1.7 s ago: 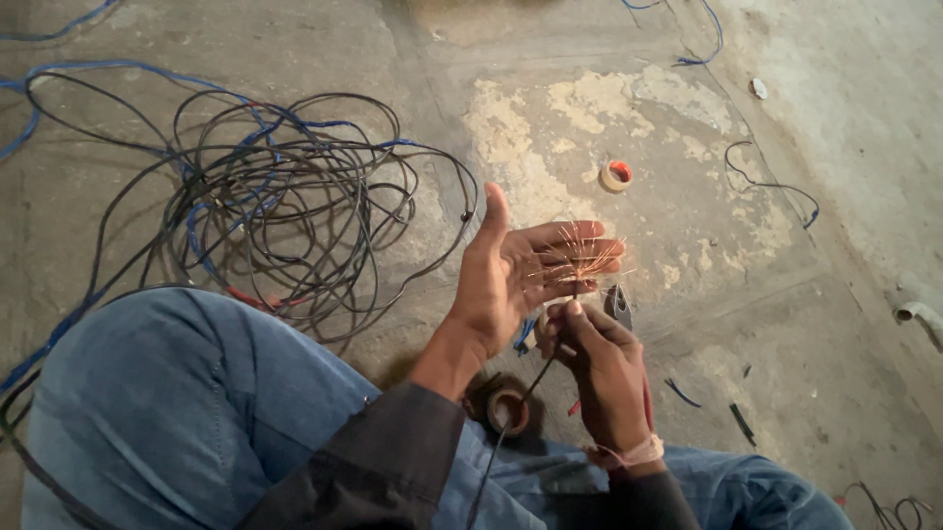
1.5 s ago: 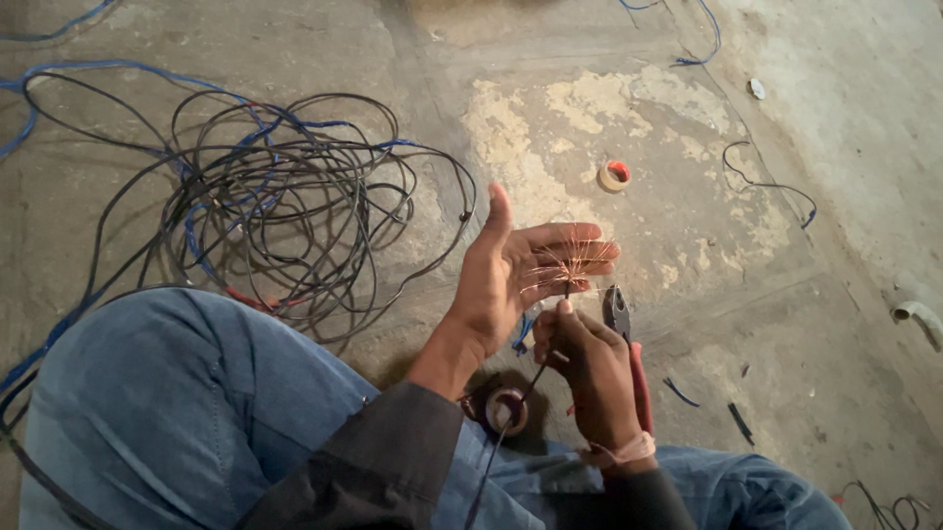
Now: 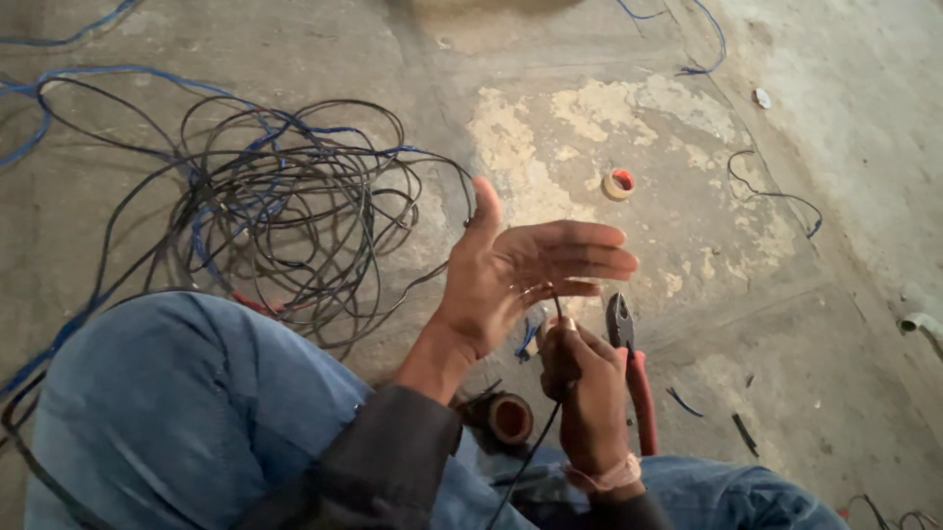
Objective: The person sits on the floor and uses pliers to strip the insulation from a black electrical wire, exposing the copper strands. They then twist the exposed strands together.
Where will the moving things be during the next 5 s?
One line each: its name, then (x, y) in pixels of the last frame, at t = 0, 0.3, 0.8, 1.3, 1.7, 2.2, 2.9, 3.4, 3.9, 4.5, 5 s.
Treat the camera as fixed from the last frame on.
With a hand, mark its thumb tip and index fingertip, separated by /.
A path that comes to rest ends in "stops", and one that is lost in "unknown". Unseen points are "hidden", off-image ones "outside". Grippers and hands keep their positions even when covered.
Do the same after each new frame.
black wire with stripped copper end: (558, 306) (547, 313) (616, 281) (651, 288) (637, 296) (635, 298) (627, 304) (659, 301) (669, 288) (799, 319) (748, 344)
left hand: (473, 185)/(616, 240) (466, 161)/(585, 203) (451, 181)/(490, 216) (551, 314)/(530, 299) (548, 311)/(528, 298) (549, 297)/(535, 291) (550, 305)/(538, 296) (544, 305)/(538, 294) (547, 306)/(539, 295) stops
right hand: (570, 324)/(544, 346) (562, 330)/(550, 350) (628, 311)/(602, 323) (654, 327)/(624, 340) (643, 334)/(618, 332) (647, 334)/(606, 343) (632, 333)/(613, 331) (665, 340)/(632, 335) (669, 326)/(642, 329) (738, 369)/(720, 357) (724, 384)/(696, 377)

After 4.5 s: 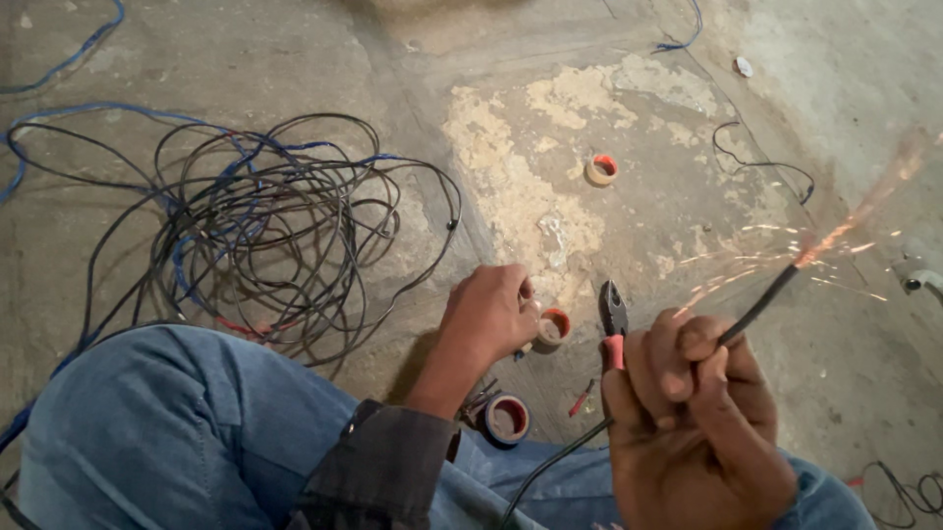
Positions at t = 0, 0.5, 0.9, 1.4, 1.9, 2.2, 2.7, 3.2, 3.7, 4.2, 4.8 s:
black wire with stripped copper end: (766, 299) (726, 326) (607, 287) (559, 303) (610, 297) (519, 323) (542, 314) (549, 299) (537, 302) (558, 295) (596, 285)
left hand: (534, 305)/(525, 294) (534, 309)/(525, 295) (551, 242)/(580, 255) (454, 190)/(596, 217) (427, 188)/(544, 187) (429, 196)/(547, 200) (382, 189)/(528, 177) (415, 197)/(577, 206) (419, 193)/(573, 212) (417, 197)/(545, 204) (544, 312)/(607, 289)
right hand: (710, 355)/(692, 344) (705, 370)/(678, 364) (627, 329)/(607, 335) (574, 332)/(563, 339) (621, 323)/(607, 331) (532, 339)/(536, 337) (573, 341)/(549, 353) (564, 326)/(543, 333) (544, 328)/(538, 343) (563, 323)/(548, 335) (599, 313)/(584, 325)

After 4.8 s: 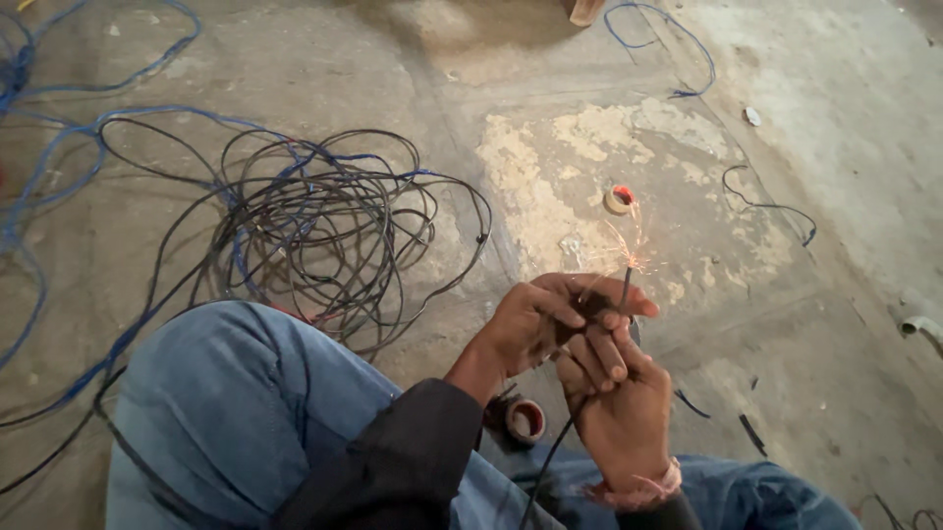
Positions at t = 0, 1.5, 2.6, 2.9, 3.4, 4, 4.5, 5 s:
black wire with stripped copper end: (625, 291) (558, 302) (552, 308) (592, 299) (591, 303) (579, 301) (591, 296) (585, 301)
left hand: (578, 313)/(634, 296) (552, 245)/(561, 257) (527, 213)/(540, 237) (595, 283)/(604, 288) (580, 307)/(592, 308) (562, 307)/(563, 296) (564, 299)/(575, 291) (567, 301)/(571, 297)
right hand: (626, 317)/(613, 326) (566, 327)/(551, 329) (558, 333)/(547, 350) (598, 323)/(570, 331) (630, 324)/(627, 291) (608, 318)/(611, 313) (624, 317)/(613, 331) (621, 317)/(628, 314)

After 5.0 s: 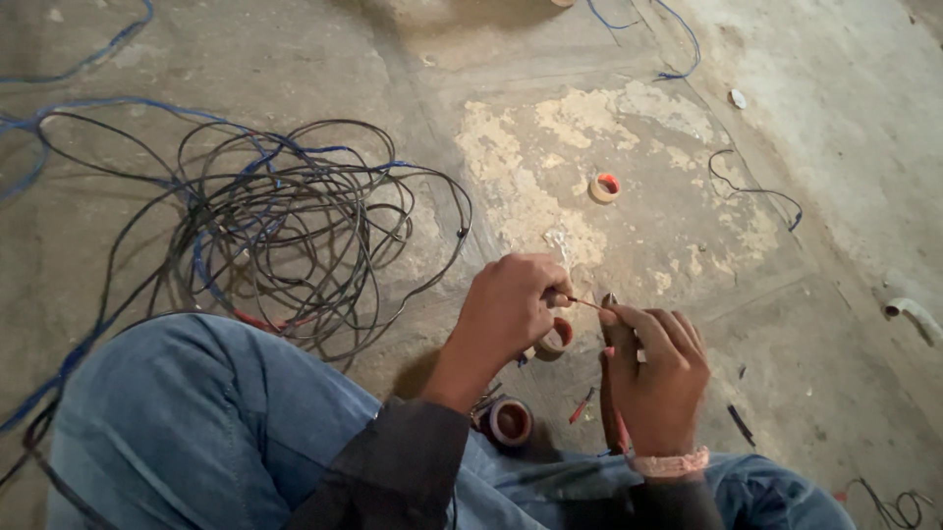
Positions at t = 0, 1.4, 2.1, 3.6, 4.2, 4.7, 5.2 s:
black wire with stripped copper end: (570, 299) (570, 286) (586, 312) (587, 294) (570, 299) (583, 302) (580, 316)
left hand: (552, 299)/(556, 295) (543, 290)/(569, 280) (575, 314)/(599, 301) (580, 302)/(580, 294) (538, 302)/(570, 293) (573, 306)/(572, 307) (565, 324)/(579, 315)
right hand: (609, 315)/(616, 312) (616, 318)/(611, 310) (626, 321)/(607, 346) (628, 318)/(643, 297) (618, 319)/(618, 350) (608, 328)/(617, 300) (597, 318)/(596, 317)

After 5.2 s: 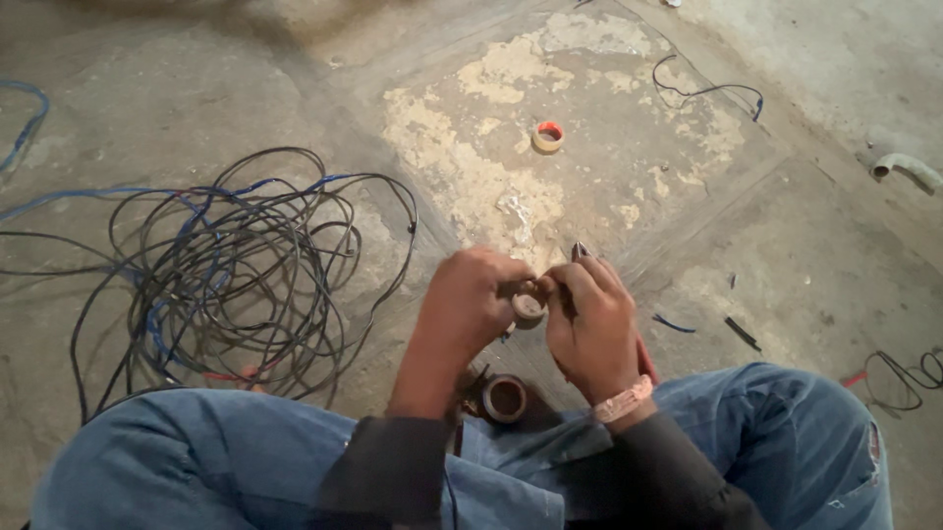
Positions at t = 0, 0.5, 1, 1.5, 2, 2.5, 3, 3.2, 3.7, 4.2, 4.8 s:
black wire with stripped copper end: (532, 281) (527, 265) (536, 270) (529, 260) (531, 261) (511, 247) (520, 249) (523, 250) (532, 262) (522, 255) (528, 254)
left hand: (520, 294)/(531, 280) (505, 287)/(522, 268) (510, 295)/(530, 267) (511, 283)/(529, 258) (509, 294)/(527, 262) (488, 265)/(506, 248) (497, 270)/(514, 250) (494, 271)/(512, 252) (513, 274)/(529, 265) (498, 268)/(516, 250) (508, 266)/(523, 256)
right hand: (549, 279)/(548, 278) (575, 274)/(552, 277) (552, 283)/(549, 289) (547, 278)/(552, 257) (557, 272)/(550, 302) (551, 276)/(563, 239) (572, 270)/(562, 287) (579, 268)/(561, 278) (567, 269)/(570, 264) (570, 273)/(554, 277) (581, 261)/(585, 275)

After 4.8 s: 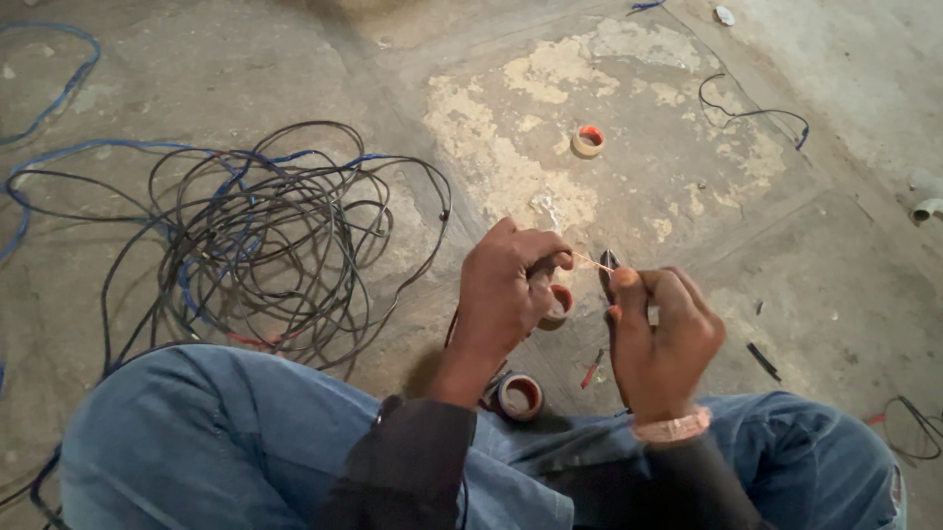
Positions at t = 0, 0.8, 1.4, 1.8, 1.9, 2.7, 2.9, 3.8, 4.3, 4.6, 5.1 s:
left hand: (548, 264)/(566, 256) (559, 260)/(569, 260) (556, 272)/(574, 259) (557, 257)/(570, 243) (560, 254)/(567, 242) (554, 262)/(566, 253) (566, 261)/(572, 252) (581, 269)/(578, 260) (563, 250)/(560, 241) (569, 259)/(571, 244) (570, 270)/(581, 257)
right hand: (624, 267)/(625, 282) (630, 282)/(636, 265) (637, 269)/(633, 293) (677, 258)/(665, 294) (677, 255)/(659, 264) (633, 268)/(632, 295) (650, 261)/(660, 302) (606, 271)/(608, 270) (620, 263)/(619, 267) (620, 266)/(618, 259) (603, 272)/(614, 259)

